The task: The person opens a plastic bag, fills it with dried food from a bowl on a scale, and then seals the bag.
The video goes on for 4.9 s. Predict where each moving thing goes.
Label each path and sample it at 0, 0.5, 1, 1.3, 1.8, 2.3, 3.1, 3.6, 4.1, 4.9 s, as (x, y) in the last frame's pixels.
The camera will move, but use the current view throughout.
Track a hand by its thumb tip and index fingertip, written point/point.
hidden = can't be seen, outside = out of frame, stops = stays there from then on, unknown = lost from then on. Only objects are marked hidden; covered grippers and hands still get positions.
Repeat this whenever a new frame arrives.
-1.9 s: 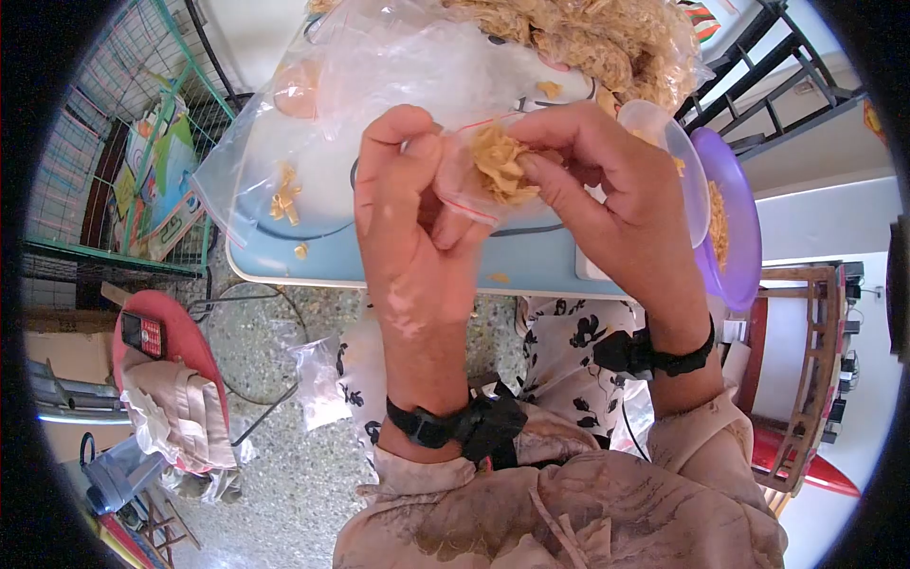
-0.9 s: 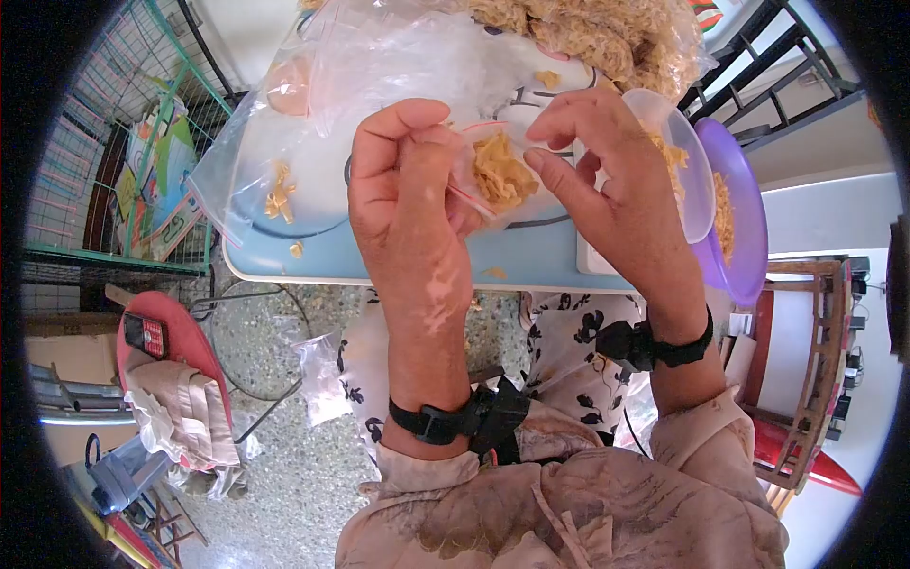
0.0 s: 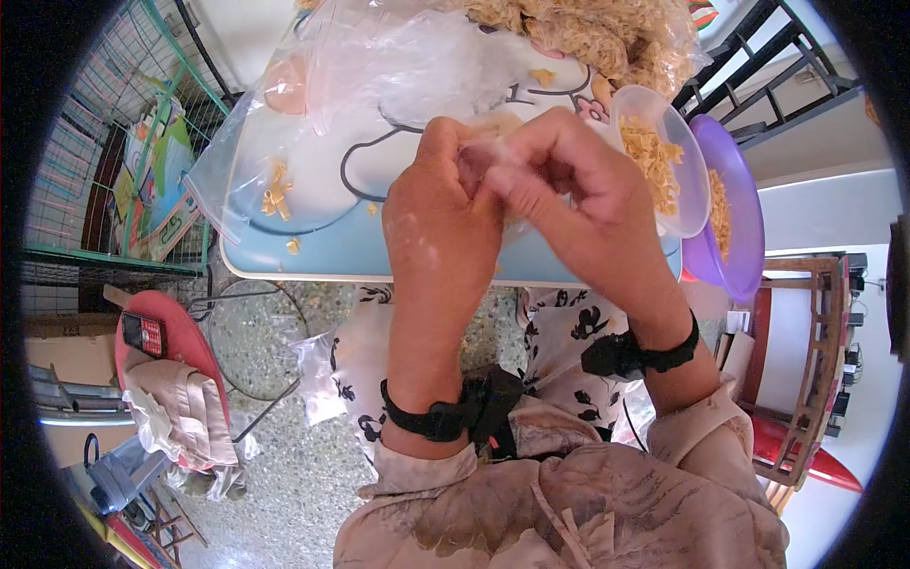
small clear zip bag with red seal: (488, 149) (526, 175) (524, 171) (512, 166) (535, 170) (547, 157) (550, 159) (567, 163) (566, 165) (533, 181)
handful of dried yellow strips: hidden hidden hidden hidden hidden (650, 151) (676, 132) (686, 139) (702, 128) (535, 156)
left hand: (507, 162)/(475, 156) (500, 133)/(477, 119) (480, 117)/(476, 119) (444, 112)/(446, 119) (486, 110)/(479, 122) (493, 103)/(493, 116) (499, 106)/(496, 115) (523, 110)/(518, 119) (510, 111)/(510, 116) (497, 106)/(498, 111)
right hand: (504, 177)/(517, 170) (562, 124)/(571, 119) (571, 122)/(571, 121) (673, 110)/(656, 102) (723, 160)/(717, 144) (643, 165)/(640, 117) (670, 139)/(670, 127) (691, 131)/(682, 121) (717, 129)/(700, 110) (560, 170)/(547, 139)

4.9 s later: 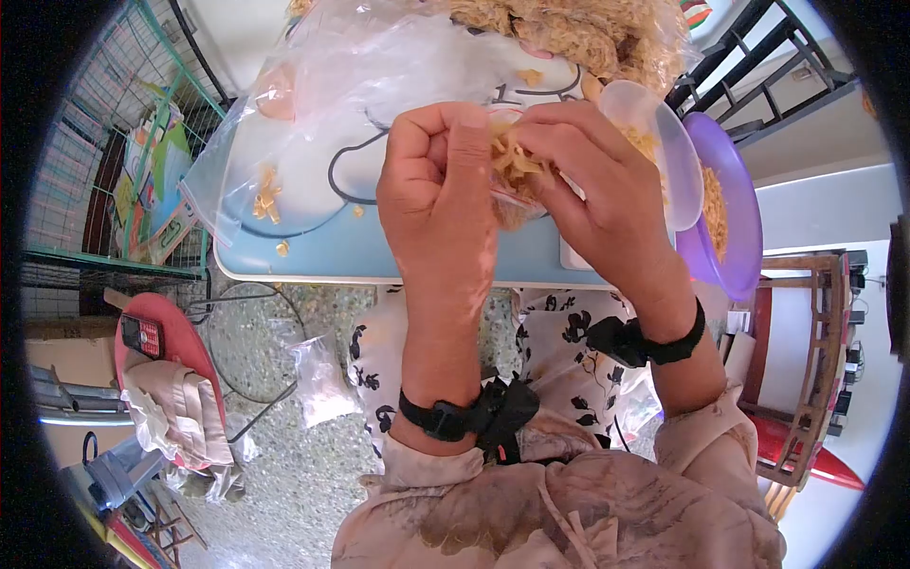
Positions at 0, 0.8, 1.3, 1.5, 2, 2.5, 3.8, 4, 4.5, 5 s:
small clear zip bag with red seal: (512, 178) (503, 185) (503, 177) (499, 180) (500, 171) (496, 182) (489, 170) (483, 155) (501, 137) (500, 123)
handful of dried yellow strips: (515, 154) (493, 150) (508, 158) (495, 166) (504, 144) hidden hidden hidden hidden hidden
left hand: (473, 104)/(476, 110) (466, 102)/(468, 110) (450, 111)/(456, 113) (463, 104)/(467, 109) (443, 102)/(452, 108) (448, 104)/(456, 112) (436, 104)/(446, 110) (433, 106)/(440, 111) (418, 107)/(435, 117) (419, 107)/(440, 116)
right hand: (542, 167)/(526, 135) (521, 156)/(509, 135) (538, 160)/(513, 123) (515, 159)/(490, 131) (517, 157)/(501, 107) (510, 155)/(503, 139) (515, 151)/(490, 127) (535, 159)/(510, 126) (494, 216)/(491, 189) (481, 220)/(470, 174)

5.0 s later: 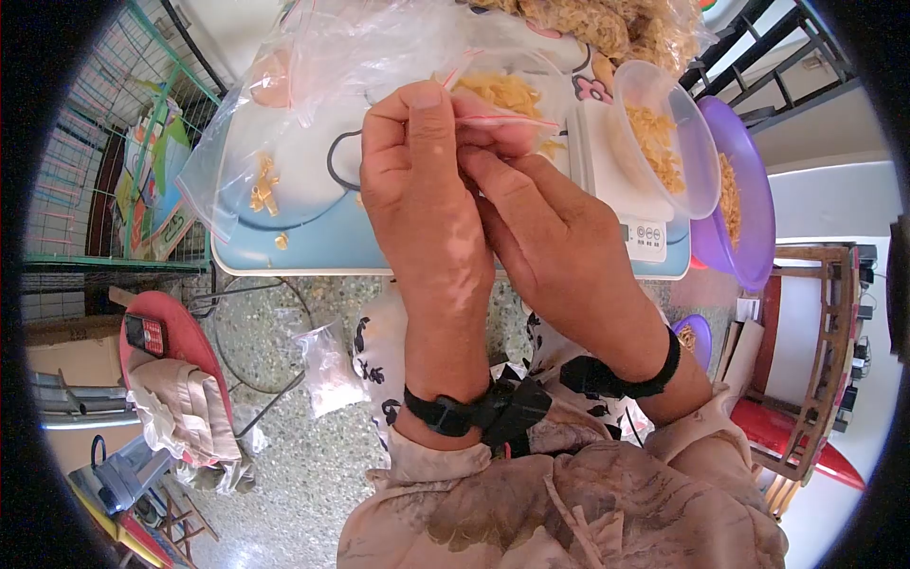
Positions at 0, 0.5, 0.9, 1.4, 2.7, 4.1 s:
small clear zip bag with red seal: (509, 102) (524, 102) (528, 100) (534, 100) (525, 126) (531, 123)
left hand: (419, 86)/(443, 96) (447, 84)/(472, 94) (460, 85)/(477, 91) (458, 84)/(484, 96) (454, 81)/(465, 86) (499, 78)/(490, 76)
right hand: (489, 208)/(477, 158) (495, 203)/(501, 184) (491, 183)/(482, 158) (498, 191)/(469, 187) (592, 183)/(591, 171) (540, 154)/(536, 134)

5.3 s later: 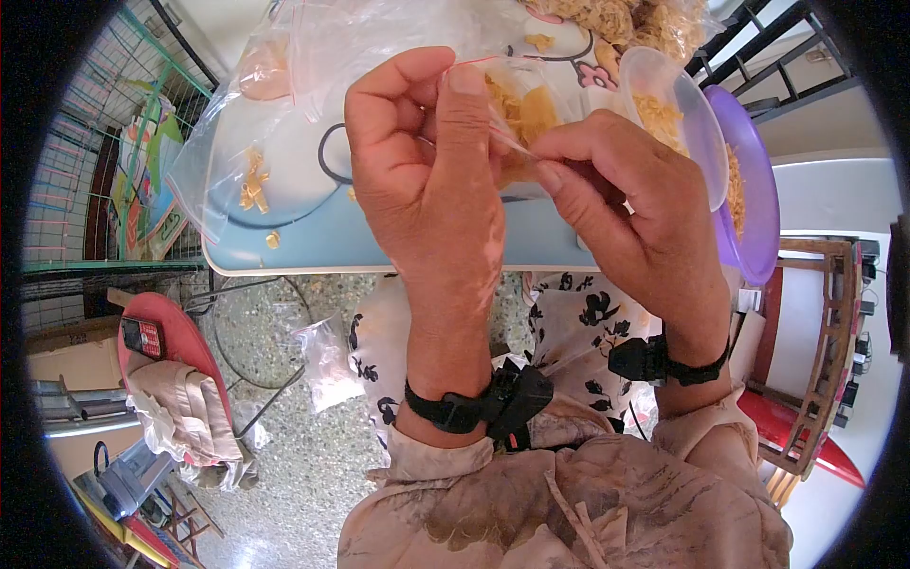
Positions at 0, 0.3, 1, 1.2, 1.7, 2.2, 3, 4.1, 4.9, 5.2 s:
small clear zip bag with red seal: (526, 114) (524, 112) (532, 117) (538, 120) (546, 117) (554, 118) (584, 117) (584, 110) (582, 100) (575, 102)
translucent plastic bowl: (674, 121) (674, 121) (674, 121) (674, 121) (674, 121) (674, 121) (674, 121) (667, 117) (656, 127) (660, 140)
left hand: (464, 65)/(447, 58) (464, 66)/(442, 58) (450, 68)/(434, 62) (465, 68)/(452, 62) (479, 74)/(458, 63) (492, 74)/(474, 64) (545, 85)/(534, 68) (543, 91)/(534, 75) (522, 76)/(515, 58) (509, 74)/(501, 55)
right hand: (553, 170)/(555, 156) (544, 177)/(542, 159) (665, 95)/(658, 74) (701, 89)/(693, 67) (703, 107)/(704, 81) (658, 139)/(646, 85) (703, 79)/(691, 79) (657, 153)/(656, 101) (704, 159)/(711, 130) (706, 186)/(715, 153)

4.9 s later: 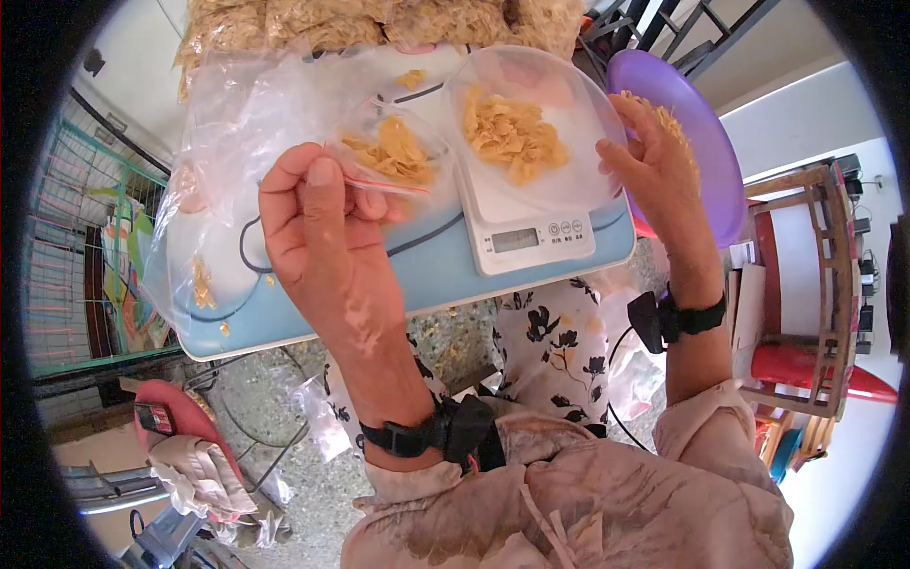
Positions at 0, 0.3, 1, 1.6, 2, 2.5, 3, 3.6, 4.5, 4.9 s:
small clear zip bag with red seal: (390, 156) (381, 163) (381, 171) (399, 170) (403, 169) (398, 170) (402, 169) (402, 169) (346, 194) (342, 225)
clump of dried yellow strips: hidden hidden (511, 147) (550, 126) (552, 122) (531, 146) (563, 117) (529, 69) (363, 182) hidden
left hand: (319, 167)/(315, 149) (303, 174)/(301, 154) (306, 181)/(305, 161) (338, 172)/(338, 155) (342, 169)/(343, 154) (334, 171)/(331, 150) (336, 169)/(337, 156) (342, 171)/(344, 155) (297, 191)/(297, 168) (293, 192)/(283, 176)
right hand: (604, 141)/(611, 105) (608, 172)/(618, 129) (535, 164)/(500, 126) (557, 138)/(566, 118) (566, 141)/(561, 114) (539, 164)/(526, 122) (572, 116)/(560, 108) (542, 79)/(511, 57) (369, 214)/(366, 153) (347, 215)/(376, 205)

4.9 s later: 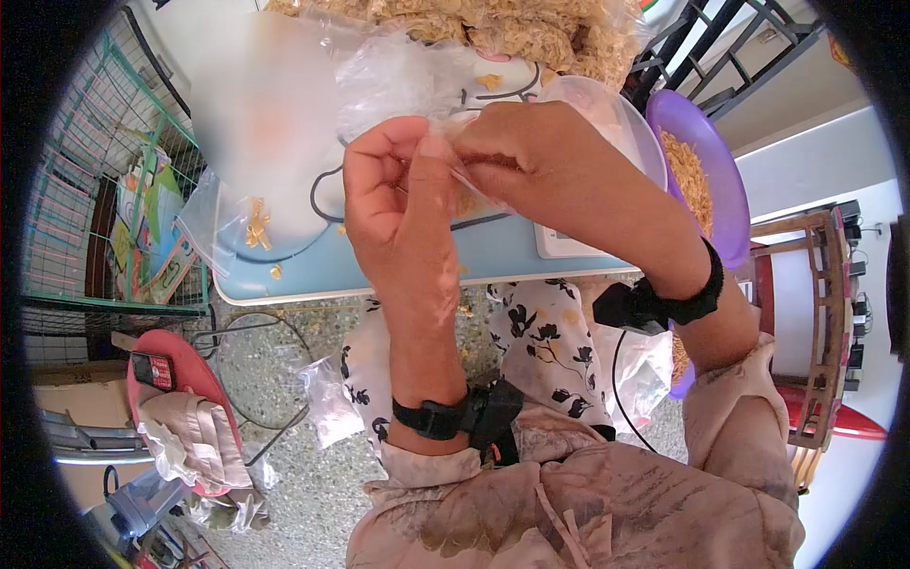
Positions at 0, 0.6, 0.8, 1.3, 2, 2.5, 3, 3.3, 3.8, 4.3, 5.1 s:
small clear zip bag with red seal: (466, 174) (442, 159) (427, 164) (399, 152) (436, 154) (445, 186) (453, 175) (470, 180) (484, 211) (505, 174) (507, 188)
left hand: (432, 134)/(417, 121) (401, 135)/(388, 120) (390, 135)/(376, 122) (358, 144)/(348, 133) (371, 141)/(359, 123) (361, 136)/(350, 130) (415, 158)/(400, 168) (430, 142)/(426, 163) (434, 152)/(430, 160) (413, 153)/(435, 148) (454, 167)/(453, 175)
right hand: (470, 167)/(486, 168) (456, 163)/(467, 160) (433, 160)/(436, 155) (427, 181)/(428, 175) (495, 145)/(492, 110) (508, 166)/(513, 147) (511, 203)/(508, 185) (535, 248)/(546, 190) (590, 255)/(582, 212) (650, 171)/(646, 124) (598, 138)/(590, 120)

